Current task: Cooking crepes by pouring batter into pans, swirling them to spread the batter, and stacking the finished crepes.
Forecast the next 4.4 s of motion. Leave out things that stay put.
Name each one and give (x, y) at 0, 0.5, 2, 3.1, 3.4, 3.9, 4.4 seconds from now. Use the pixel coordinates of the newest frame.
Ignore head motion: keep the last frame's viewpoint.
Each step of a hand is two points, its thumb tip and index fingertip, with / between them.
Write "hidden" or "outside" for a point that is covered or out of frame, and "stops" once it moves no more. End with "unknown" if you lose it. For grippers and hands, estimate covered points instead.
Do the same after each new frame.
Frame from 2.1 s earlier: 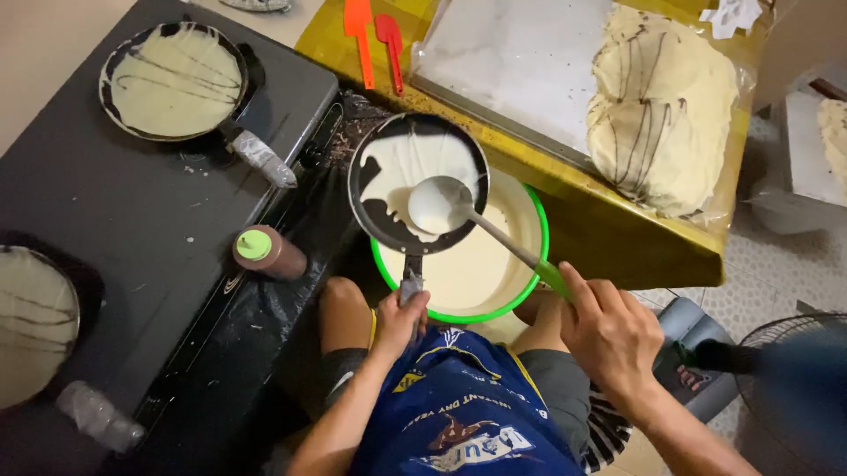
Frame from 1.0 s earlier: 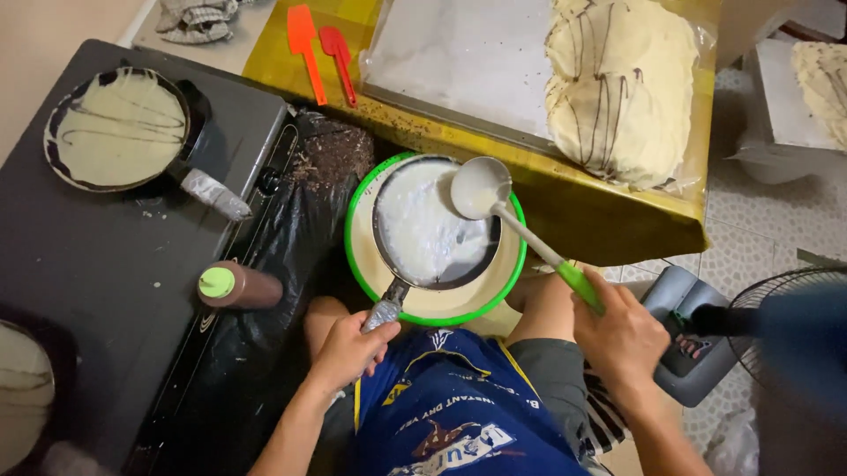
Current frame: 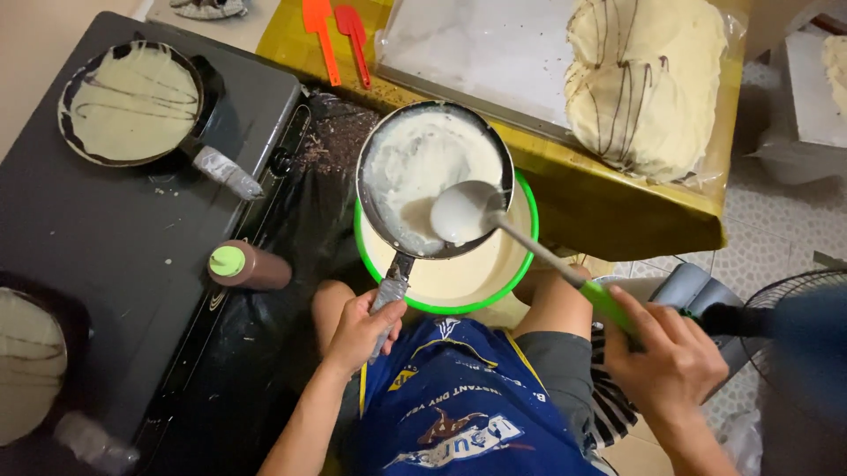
black frying pan with wrapped handle: (434, 178) (428, 196) (449, 216) (337, 147) (129, 95) (137, 102) (142, 101)
black frying pan with wrapped handle: (131, 103) (131, 103) (131, 103) (97, 65) outside (501, 125) (638, 19)
ladle with green handle: (540, 251) (519, 247) (508, 280) (509, 285) stops
left hand: (405, 303)/(400, 312) (396, 294)/(395, 303) (381, 293)/(364, 300) (360, 253)/(370, 266) (233, 153)/(257, 169) (205, 164)/(230, 174) (323, 275)/(380, 267)
right hand: (615, 297)/(611, 284) (589, 296)/(592, 279) (527, 307)/(519, 299) (197, 128)/(196, 142) (416, 97)/(419, 109) (571, 228)/(530, 213) (677, 119)/(685, 76)

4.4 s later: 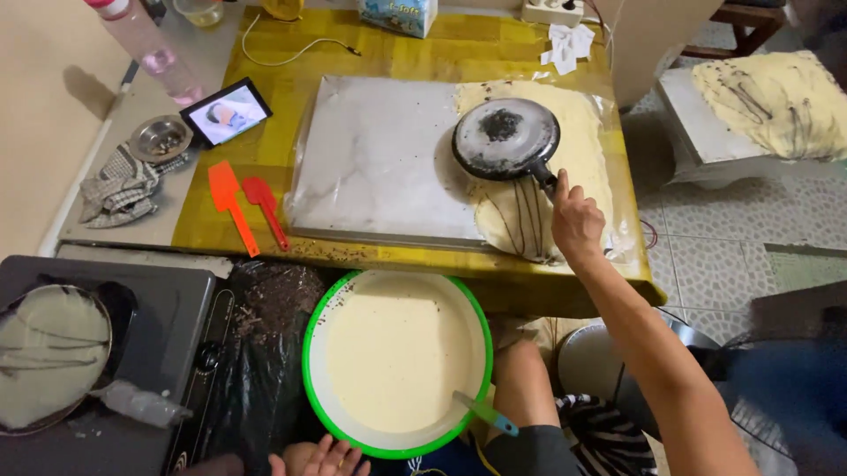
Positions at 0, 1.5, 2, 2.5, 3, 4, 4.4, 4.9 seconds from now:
black frying pan with wrapped handle: (506, 138) outside (390, 418) (298, 424) outside (344, 377) (354, 371) (349, 368)
ladle with green handle: (476, 407) (476, 407) (476, 407) (476, 407) (476, 407) (491, 365) (432, 389) (405, 381)
chocolate sauce squeeze bottle with green cap: hidden (279, 462) outside (390, 435) outside stops
left hand: (272, 460)/(330, 436) outside outside outside outside (334, 461)/outside (346, 445)/(351, 467) (370, 466)/outside
right hand: (572, 206)/(564, 170) (286, 440)/(295, 379) outside/(474, 441) (383, 426)/(409, 355) outside/(217, 421) (562, 372)/(548, 351) (517, 407)/(489, 385) (501, 395)/(471, 376)

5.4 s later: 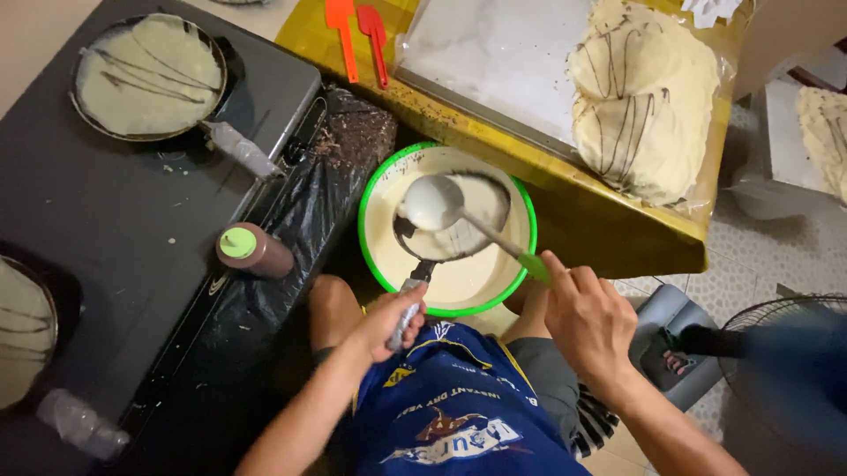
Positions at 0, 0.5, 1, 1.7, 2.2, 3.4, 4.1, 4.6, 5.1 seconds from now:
black frying pan with wrapped handle: (453, 216) (473, 246) (486, 224) (436, 222) (446, 227) (214, 190) outside stops
black frying pan with wrapped handle: (13, 333) (13, 333) (13, 333) (13, 333) (13, 333) outside (463, 187) (631, 68) outside
ladle with green handle: (492, 234) (518, 236) (525, 223) (518, 286) (495, 297) hidden hidden (512, 308) (512, 308)
left hand: (426, 287)/(421, 311) (430, 324)/(418, 332) (469, 339)/(452, 349) (384, 300)/(363, 304) (374, 301)/(375, 306) (269, 345)/(267, 338) unknown
right hand: (563, 281)/(548, 252) (564, 295)/(564, 262) (589, 278)/(573, 251) (553, 318)/(560, 310) (513, 321)/(502, 301) (14, 382)/(31, 388) (539, 287)/(516, 289) (661, 151)/(675, 121) (631, 122)/(638, 98)

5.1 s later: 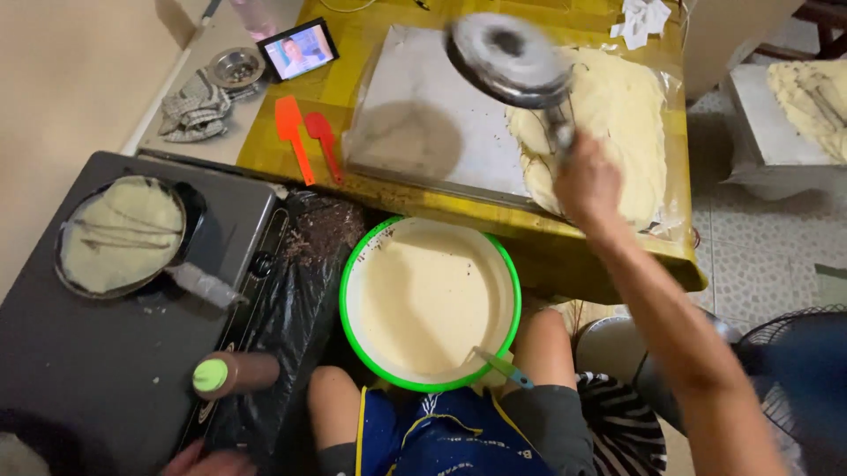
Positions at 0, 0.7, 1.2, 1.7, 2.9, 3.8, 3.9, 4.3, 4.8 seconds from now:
black frying pan with wrapped handle: (508, 59) outside (341, 357) (427, 341) (371, 334) (406, 299) (400, 295) (389, 292) (413, 277)
ladle with green handle: (495, 362) (495, 362) (495, 362) (495, 362) (501, 352) (482, 310) (475, 303) (461, 272) (456, 318)
chocolate sauce squeeze bottle with green cap: (237, 374) (238, 368) (406, 378) (487, 351) (254, 359) stops
left hand: (233, 432)/(245, 411) outside (366, 471)/outside (425, 445)/(415, 459) (369, 444)/(350, 464) (384, 371)/(376, 390) (382, 367)/(376, 384) (374, 378)/(386, 398) (418, 373)/(420, 388)
right hand: (566, 166)/(567, 143) (257, 406)/(264, 326) (385, 402)/(400, 340) (469, 376)/(489, 337) (517, 359)/(519, 368) (538, 349)/(529, 321) (533, 345)/(521, 317) (523, 315)/(504, 289) (523, 364)/(505, 338)

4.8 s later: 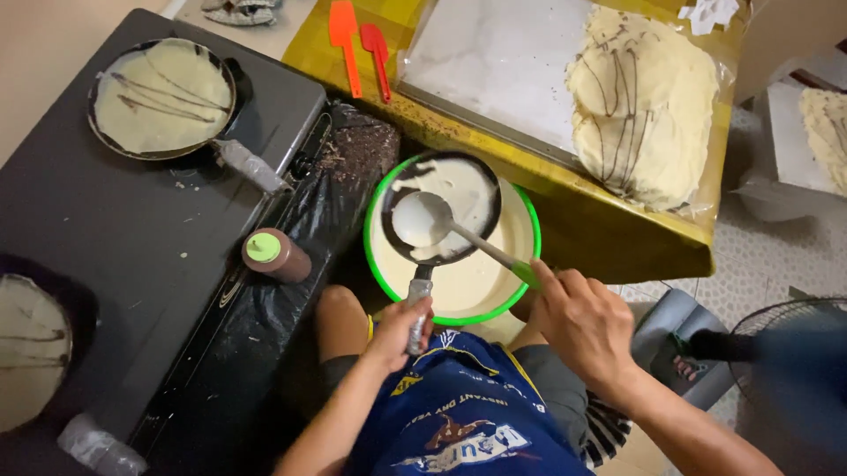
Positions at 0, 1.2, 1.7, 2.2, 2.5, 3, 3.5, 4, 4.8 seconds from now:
black frying pan with wrapped handle: (163, 99) (163, 99) (163, 99) (163, 99) (163, 99) (157, 88) (438, 77) (667, 69) (568, 10)
black frying pan with wrapped handle: (441, 208) (465, 241) (447, 236) (444, 241) (430, 229) (397, 204) (169, 96) stops
ladle with green handle: (484, 247) (540, 231) (504, 298) (492, 304) (505, 310) stops
left hand: (430, 299)/(428, 314) (413, 327)/(406, 331) (373, 308)/(353, 300) (382, 298)/(373, 309) (382, 302)/(377, 299) (391, 290)/(391, 307) (246, 147)/(264, 162) (218, 189)/(277, 174) (429, 259)/(419, 238)
right hand: (548, 294)/(536, 268) (581, 285)/(585, 260) (521, 332)/(525, 302) (512, 327)/(511, 314) (479, 237)/(470, 226) (223, 140)/(223, 156) (517, 175)/(487, 175) (641, 194)/(651, 180) (582, 156)/(583, 170)

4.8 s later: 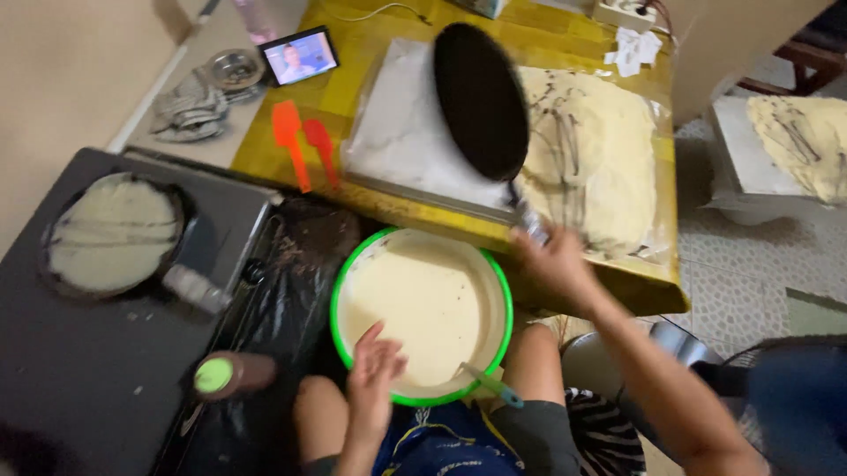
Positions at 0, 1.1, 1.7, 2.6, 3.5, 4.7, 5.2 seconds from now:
black frying pan with wrapped handle: (480, 102) (357, 361) (417, 345) (169, 410) (391, 308) (395, 282) (440, 328)
ladle with green handle: (486, 381) (486, 381) (486, 381) (486, 381) (504, 333) (448, 347) (471, 326)
chocolate sauce squeeze bottle with green cap: (234, 376) (426, 395) (507, 417) hidden (224, 389) stops
left hand: (390, 353)/(379, 329) outside (398, 449)/(397, 474) outside (360, 391)/(342, 409) (403, 390)/(409, 413) (406, 401)/(398, 428)
right hand: (521, 231)/(526, 243) (408, 412)/(425, 355) (493, 430)/(505, 376) (318, 386)/(321, 340) (557, 353)/(558, 332) (528, 378)/(509, 357) (524, 365)/(522, 334)

